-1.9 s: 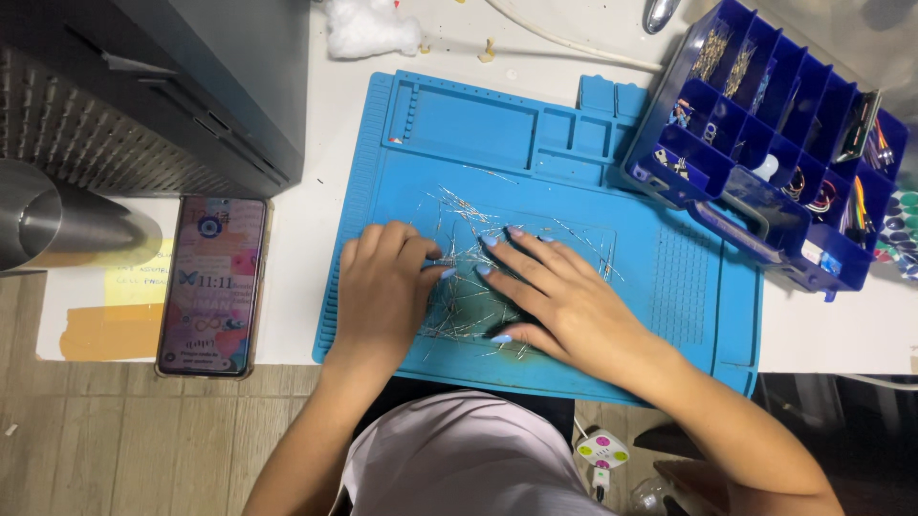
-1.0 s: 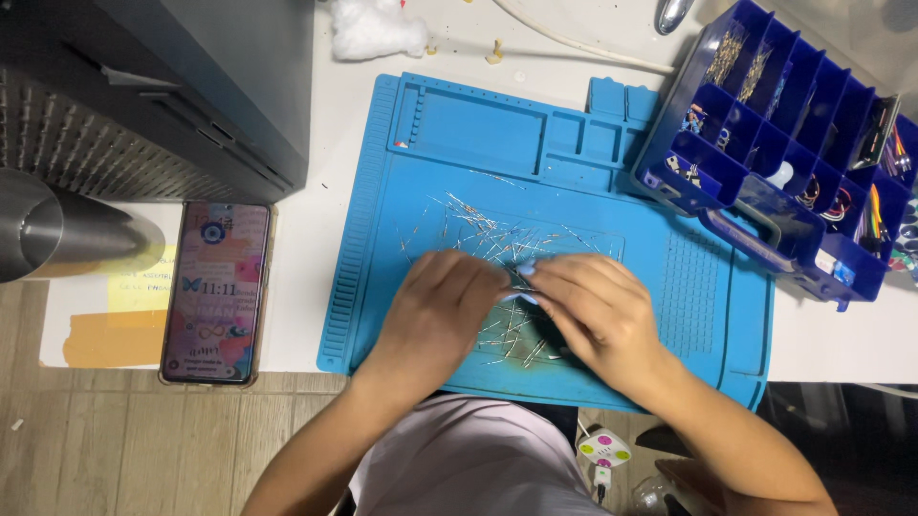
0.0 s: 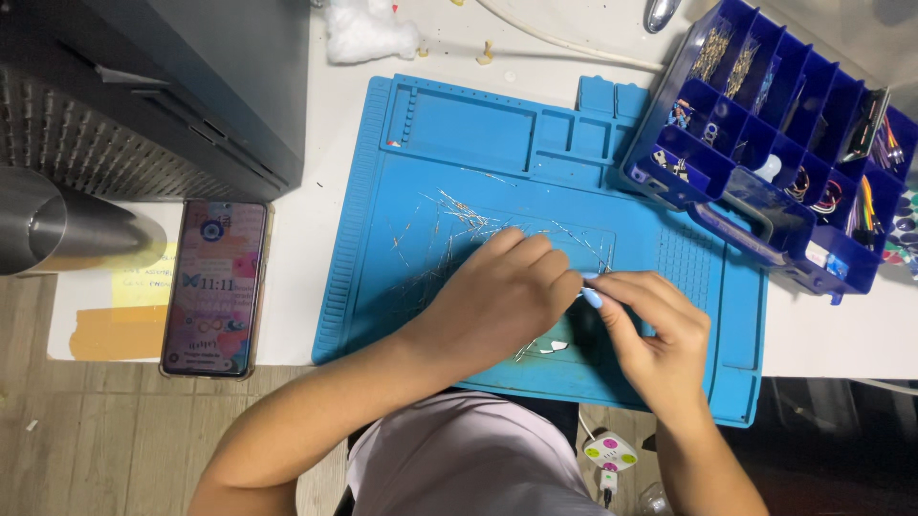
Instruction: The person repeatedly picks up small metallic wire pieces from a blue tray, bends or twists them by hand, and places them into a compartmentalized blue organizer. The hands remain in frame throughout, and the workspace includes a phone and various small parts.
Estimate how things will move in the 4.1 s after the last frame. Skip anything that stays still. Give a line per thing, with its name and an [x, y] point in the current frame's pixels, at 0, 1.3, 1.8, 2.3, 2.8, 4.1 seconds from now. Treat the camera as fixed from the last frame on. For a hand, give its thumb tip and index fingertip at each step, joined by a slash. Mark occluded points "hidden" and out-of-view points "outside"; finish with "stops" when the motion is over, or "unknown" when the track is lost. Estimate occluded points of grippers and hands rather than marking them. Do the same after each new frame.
thin metal wire piece: [581, 288] [604, 288] [610, 302] [619, 307] [600, 317] [607, 345]
left hand: [549, 280]/[548, 295] [588, 284]/[590, 277] [597, 286]/[607, 299] [621, 309]/[622, 294] [611, 314]/[602, 318] [605, 334]/[605, 331]
right hand: [594, 290]/[588, 287] [611, 295]/[614, 289] [613, 309]/[613, 303] [621, 312]/[610, 303] [605, 322]/[590, 330] [613, 344]/[613, 347]

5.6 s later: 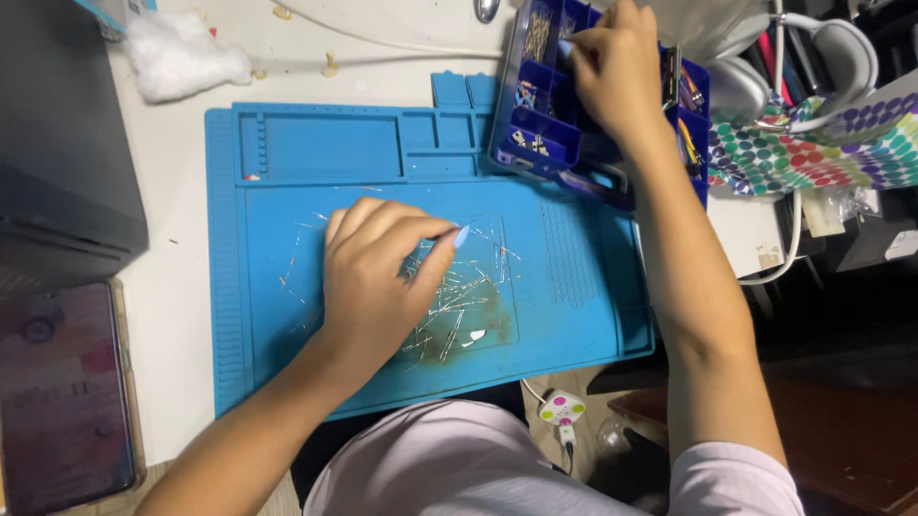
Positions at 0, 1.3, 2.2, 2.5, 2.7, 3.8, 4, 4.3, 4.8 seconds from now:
thin metal wire piece: hidden [486, 272] [508, 288] [507, 288] [509, 283] hidden hidden hidden hidden
left hand: [455, 230]/[450, 239] [474, 266]/[467, 272] [497, 277]/[498, 295] [482, 273]/[494, 291] [471, 267]/[485, 283] [402, 199]/[405, 200] [411, 218]/[416, 216] [420, 251]/[422, 240] [428, 241]/[421, 240]
right hand: [567, 45]/[566, 45] [495, 275]/[493, 271] [516, 293]/[514, 291] [520, 293]/[518, 289] [531, 291]/[529, 287] [555, 16]/[559, 32] [552, 19]/[557, 31] [499, 163]/[500, 166] [452, 256]/[446, 232]

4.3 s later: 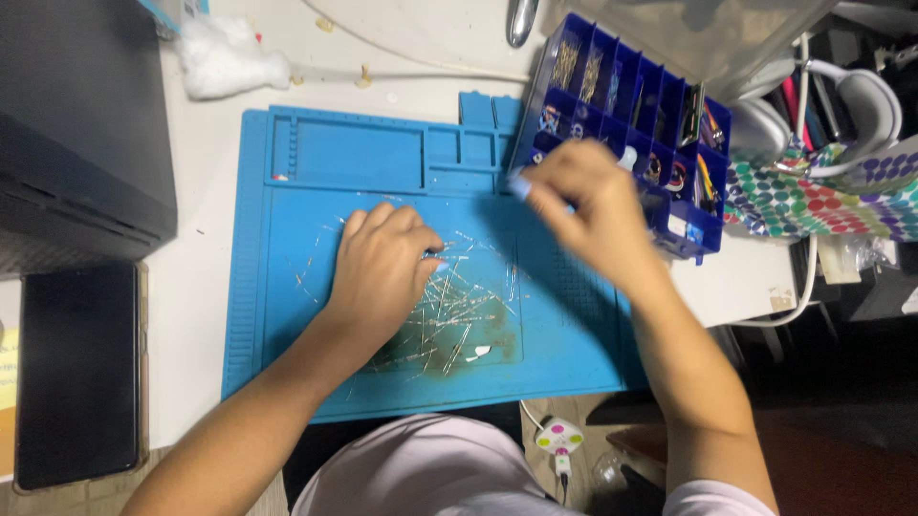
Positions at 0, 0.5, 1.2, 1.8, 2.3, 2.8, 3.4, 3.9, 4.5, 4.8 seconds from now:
thin metal wire piece: hidden hidden [491, 277] [511, 284] [507, 303] [524, 283] hidden hidden hidden hidden
left hand: [432, 262]/[435, 252] [441, 253]/[435, 252] [483, 291]/[485, 273] [485, 273]/[493, 271] [497, 292]/[503, 297] [470, 256]/[482, 269] [454, 230]/[453, 237] [462, 256]/[459, 260] [458, 255]/[455, 265] [463, 276]/[463, 282]
right hand: [518, 185]/[518, 187] [464, 270]/[460, 246] [507, 285]/[501, 276] [530, 290]/[528, 288] [513, 306]/[512, 305] [544, 289]/[548, 287] [613, 62]/[617, 69] [601, 91]/[616, 88] [503, 319]/[516, 307] [507, 305]/[516, 310]

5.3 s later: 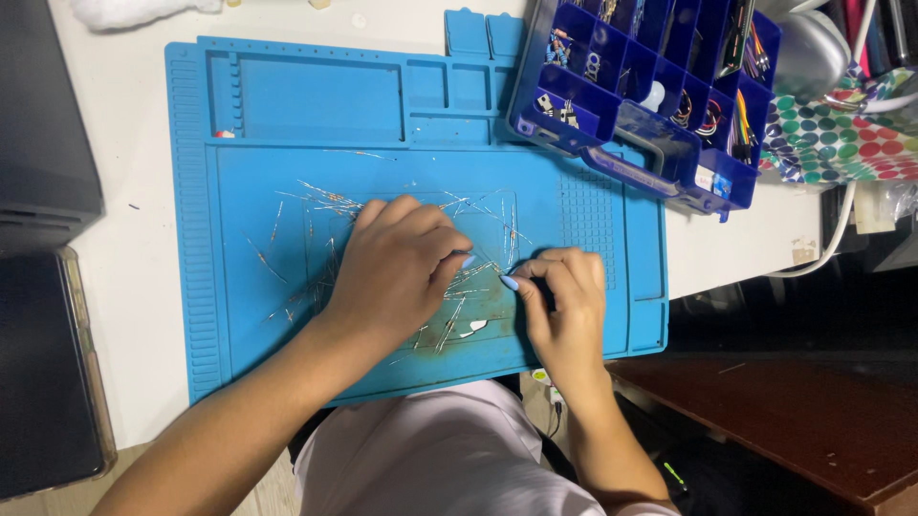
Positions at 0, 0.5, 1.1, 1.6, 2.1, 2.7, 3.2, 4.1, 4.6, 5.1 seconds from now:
thin metal wire piece: hidden [486, 269] [487, 270] [521, 283] [523, 298] hidden hidden hidden hidden hidden
thin metal wire piece: hidden hidden hidden hidden hidden hidden hidden [485, 267] [509, 279] [509, 289]
left hand: [461, 254]/[457, 260] [460, 254]/[456, 262] [475, 261]/[464, 276] [489, 266]/[507, 278] [497, 280]/[512, 299] [443, 207]/[448, 216] [451, 249]/[457, 245] [467, 253]/[465, 257] [485, 269]/[485, 284] [487, 267]/[493, 290]
right hand: [508, 274]/[518, 278] [491, 276]/[506, 273] [500, 268]/[507, 271] [530, 291]/[530, 280] [532, 300]/[528, 296] outside [625, 26]/[625, 20] [497, 265]/[506, 268] [512, 287]/[516, 277] [525, 286]/[517, 289]

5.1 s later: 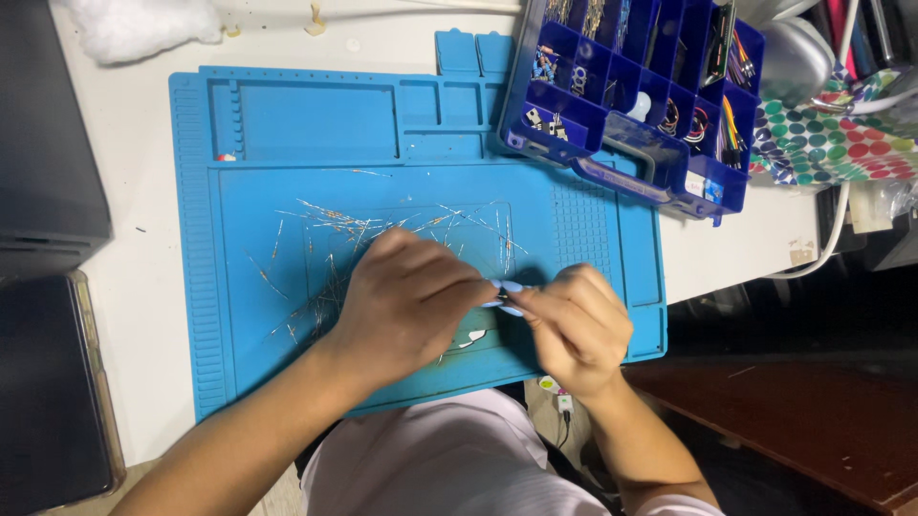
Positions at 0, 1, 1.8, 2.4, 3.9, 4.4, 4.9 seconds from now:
thin metal wire piece: hidden hidden hidden hidden hidden [469, 302] [496, 334]
left hand: [480, 276]/[486, 298] [494, 293]/[505, 296] [452, 250]/[464, 258] [428, 217]/[433, 217] [433, 249]/[421, 262] [457, 309]/[450, 284] [476, 329]/[484, 329]
right hand: [518, 294]/[511, 296] [515, 303]/[516, 297] [587, 271]/[570, 271] [610, 4]/[622, 9] [494, 319]/[496, 290] [488, 301]/[488, 297] [502, 333]/[505, 300]

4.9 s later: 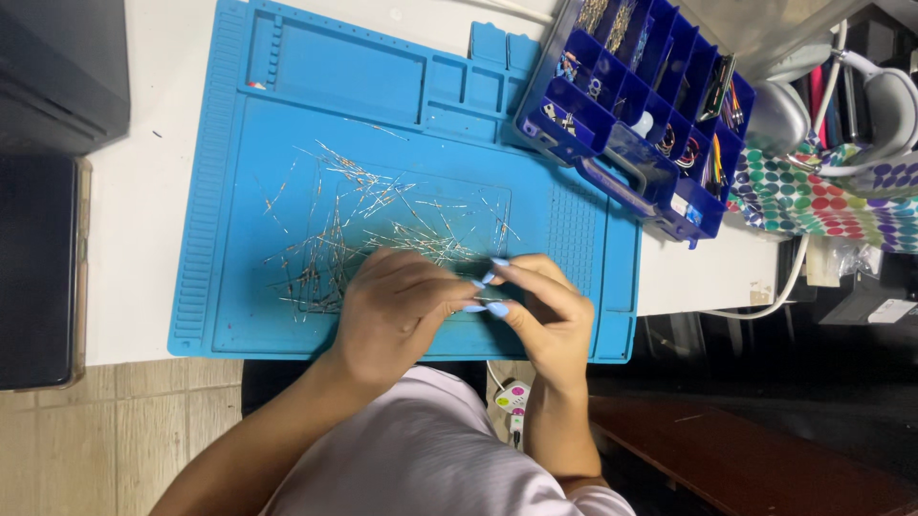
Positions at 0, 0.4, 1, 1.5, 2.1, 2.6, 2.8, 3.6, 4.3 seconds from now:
thin metal wire piece: [485, 298] [495, 302] [500, 294] [551, 252] hidden hidden hidden hidden hidden
thin metal wire piece: hidden hidden hidden hidden hidden hidden hidden [396, 196] [419, 169]
left hand: [468, 288]/[477, 288] [479, 294]/[491, 295] [485, 307]/[469, 276] [469, 297]/[452, 293] [399, 272]/[391, 271] [352, 183]/[362, 169] [355, 159]/[367, 149] [377, 212]/[379, 187] [400, 177]/[401, 177]
right hand: [490, 301]/[498, 271] [507, 309]/[498, 296] [529, 290]/[525, 285] [583, 244]/[581, 249] [635, 16]/[632, 4] [456, 183]/[449, 160] [399, 190]/[391, 166] [408, 190]/[413, 179] [436, 169]/[431, 153]

